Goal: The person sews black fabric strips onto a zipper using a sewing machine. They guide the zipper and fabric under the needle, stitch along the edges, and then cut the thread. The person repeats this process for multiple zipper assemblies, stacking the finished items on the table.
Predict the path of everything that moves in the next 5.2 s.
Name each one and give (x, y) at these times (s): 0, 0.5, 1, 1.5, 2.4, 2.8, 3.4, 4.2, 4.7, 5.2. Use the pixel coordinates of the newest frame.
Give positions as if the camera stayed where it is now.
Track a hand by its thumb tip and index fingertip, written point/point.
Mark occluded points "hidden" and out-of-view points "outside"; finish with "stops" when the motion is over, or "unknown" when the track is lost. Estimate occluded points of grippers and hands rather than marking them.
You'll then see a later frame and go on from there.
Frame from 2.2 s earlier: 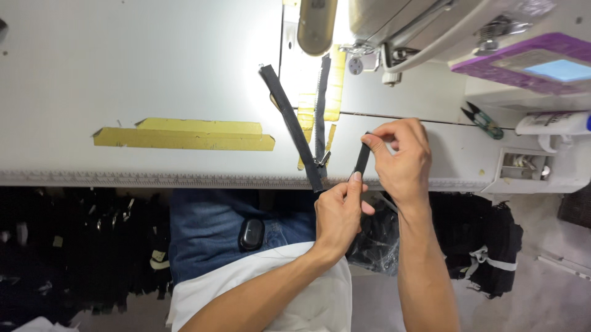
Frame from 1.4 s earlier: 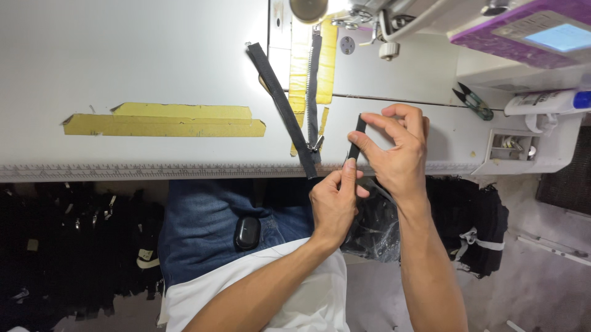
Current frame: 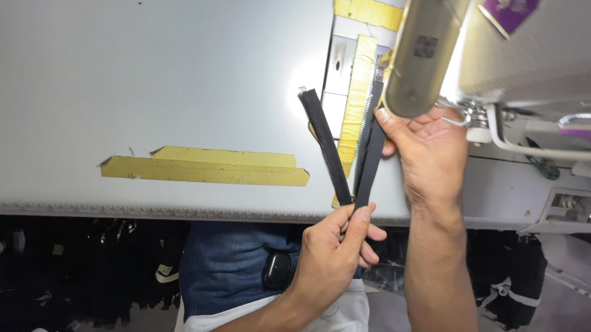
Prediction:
black zipper with metal teeth: (338, 148) (338, 148) (338, 148) (338, 148) (345, 153) (343, 160) (342, 159) (342, 155) (340, 149) (343, 156)
black fabric strip: (371, 159) (373, 154) (370, 150) (369, 156) (358, 152) (367, 155) (368, 154) (362, 151) (353, 148) (361, 153)
left hand: (369, 216)/(382, 222) (365, 225)/(376, 236) (369, 221)/(367, 244) (366, 148)/(346, 159) (363, 106)/(364, 105) (365, 109)/(375, 96) (359, 107)/(372, 101) (368, 111)/(373, 102) (366, 104)/(363, 99) (365, 114)/(378, 97)
right hand: (378, 114)/(387, 129) (385, 101)/(394, 91) (384, 92)/(408, 80) (377, 82)/(395, 78) (378, 130)/(381, 111) (371, 129)/(393, 103) (389, 140)/(407, 132) (365, 149)/(401, 121) (366, 143)/(387, 124) (375, 148)/(402, 121)

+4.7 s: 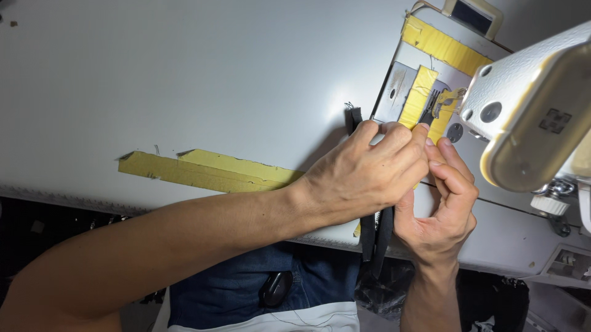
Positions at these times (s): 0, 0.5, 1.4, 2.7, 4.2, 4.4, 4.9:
black zipper with metal teeth: (374, 183) (375, 189) (369, 185) (374, 167) (388, 171) stops
black fabric strip: (395, 189) (400, 195) (399, 196) (405, 208) (455, 209) (442, 212) (432, 206)
left hand: (421, 150)/(420, 143) (421, 160)/(435, 144) (410, 156)/(418, 153) (385, 260)/(389, 244) (398, 236)/(409, 219) (435, 197)/(452, 186) (411, 236)/(427, 218)
right hand: (406, 184)/(436, 172) (408, 188)/(446, 168) (409, 184)/(439, 171) (399, 266)/(397, 267) (456, 213)/(460, 208) (446, 249)/(435, 230) (432, 237)/(452, 240)

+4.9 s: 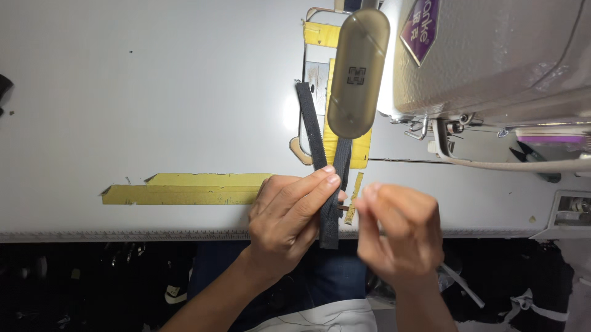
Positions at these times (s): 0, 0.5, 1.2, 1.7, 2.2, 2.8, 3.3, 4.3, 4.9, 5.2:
black zipper with metal teeth: (319, 155) (321, 151) (323, 160) (328, 169) (323, 159) (315, 153) (305, 146) (322, 158) (324, 161) (328, 160)
black fabric strip: (339, 172) (329, 163) (348, 164) (341, 165) (351, 179) (337, 172) (350, 168) (345, 170) (350, 167) (354, 167)
left hand: (330, 202)/(336, 183) (324, 189)/(324, 175) (323, 131)/(334, 144) (346, 135)/(355, 123) (351, 167)/(357, 155) (330, 189)/(339, 168) (335, 180)/(344, 170) (332, 133)/(347, 117) (338, 137)/(346, 129) (338, 137)/(347, 129)
right hand: (362, 202)/(370, 198) (369, 152)/(375, 136) (353, 191)/(339, 176) (362, 201)/(329, 184) (361, 211)/(345, 202) (361, 205)/(357, 200) (347, 155)/(344, 144) (347, 176)/(341, 156) (351, 170)/(345, 160) (355, 166)/(348, 160)

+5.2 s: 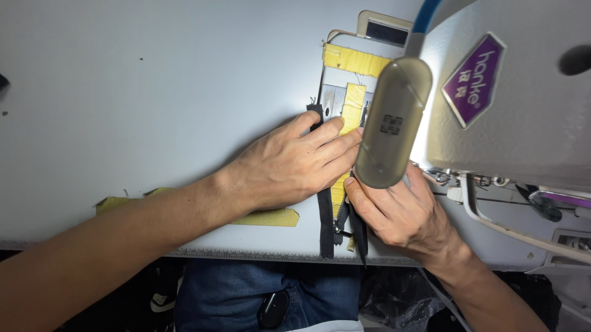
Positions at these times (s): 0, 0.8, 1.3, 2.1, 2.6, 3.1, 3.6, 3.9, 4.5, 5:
black zipper with metal teeth: (330, 183) (330, 170) (317, 165) (324, 171) (325, 163) (330, 162) (334, 161) (333, 161) (331, 165) (327, 165)
black fabric strip: (356, 192) (356, 173) (349, 184) (355, 183) (354, 171) (353, 176) (346, 174) (338, 169) (337, 169) (360, 174)
left hand: (343, 160)/(353, 152) (347, 158)/(352, 136) (334, 222)/(337, 197) (343, 238)/(355, 219) (333, 181)/(332, 183) (331, 158)/(346, 161) (336, 156)/(328, 174) (321, 146)/(323, 163) (334, 140)/(338, 160) (341, 149)/(344, 149)
right hand: (358, 191)/(351, 183) (374, 182)/(354, 169) (342, 241)/(342, 239) (368, 213)/(381, 201) (346, 213)/(350, 197) (347, 213)/(346, 202) (343, 225)/(328, 200) (325, 218)/(316, 201) (373, 154)/(369, 156) (382, 156)/(372, 156)

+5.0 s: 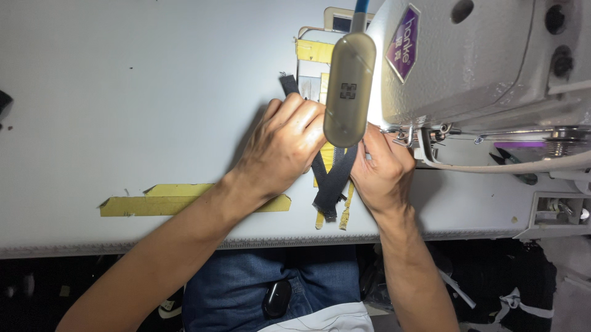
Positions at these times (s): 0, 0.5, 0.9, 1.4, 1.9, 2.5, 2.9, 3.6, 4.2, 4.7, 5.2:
black zipper with metal teeth: (317, 150) (317, 150) (319, 151) (318, 150) (303, 151) (314, 150) (314, 146) (312, 126) (322, 117) (316, 121) (321, 116)
black fabric strip: (347, 155) (337, 153) (338, 154) (346, 155) (334, 148) (340, 154) (340, 153) (336, 126) (349, 129) (348, 143) (347, 138)
left hand: (327, 133)/(330, 132) (331, 131)/(327, 141) (332, 137)/(322, 146) (339, 145)/(329, 149) (323, 141)/(329, 131) (325, 151)/(324, 152) (332, 155)/(326, 154) (325, 132)/(332, 113) (317, 204)/(326, 195) (347, 198)/(351, 170) (353, 179)/(359, 169)
right hand: (366, 137)/(357, 138) (348, 163)/(339, 153) (341, 184)/(322, 168) (341, 180)/(342, 171) (336, 186)/(336, 177) (337, 188)/(337, 176) (343, 190)/(335, 177) (336, 167)/(334, 156) (366, 188)/(379, 184) (350, 204)/(362, 203) (348, 215)/(346, 207)

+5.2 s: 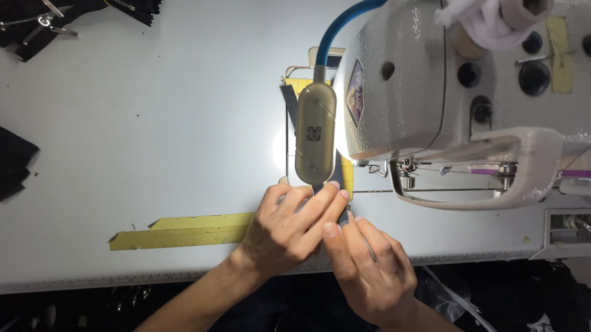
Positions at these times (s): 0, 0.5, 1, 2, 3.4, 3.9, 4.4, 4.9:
black zipper with metal teeth: (305, 149) (300, 154) (305, 155) (304, 150) (303, 116) (303, 118) (324, 137) (326, 137)
black fabric strip: (331, 168) (317, 161) (321, 157) (323, 149) (314, 122) (317, 122) (337, 149) (337, 149)
left hand: (339, 208)/(344, 197) (305, 218)/(315, 202) (321, 215)/(317, 197) (306, 181)/(319, 164) (309, 158)/(319, 145) (317, 153)/(319, 136) (313, 152)/(297, 154) (301, 153)/(310, 158)
right hand: (338, 242)/(333, 235) (355, 217)/(371, 209) (341, 210)/(330, 196) (356, 214)/(326, 193) (327, 170)/(324, 163) (330, 175)/(321, 169) (349, 170)/(337, 164) (362, 175)/(341, 166)

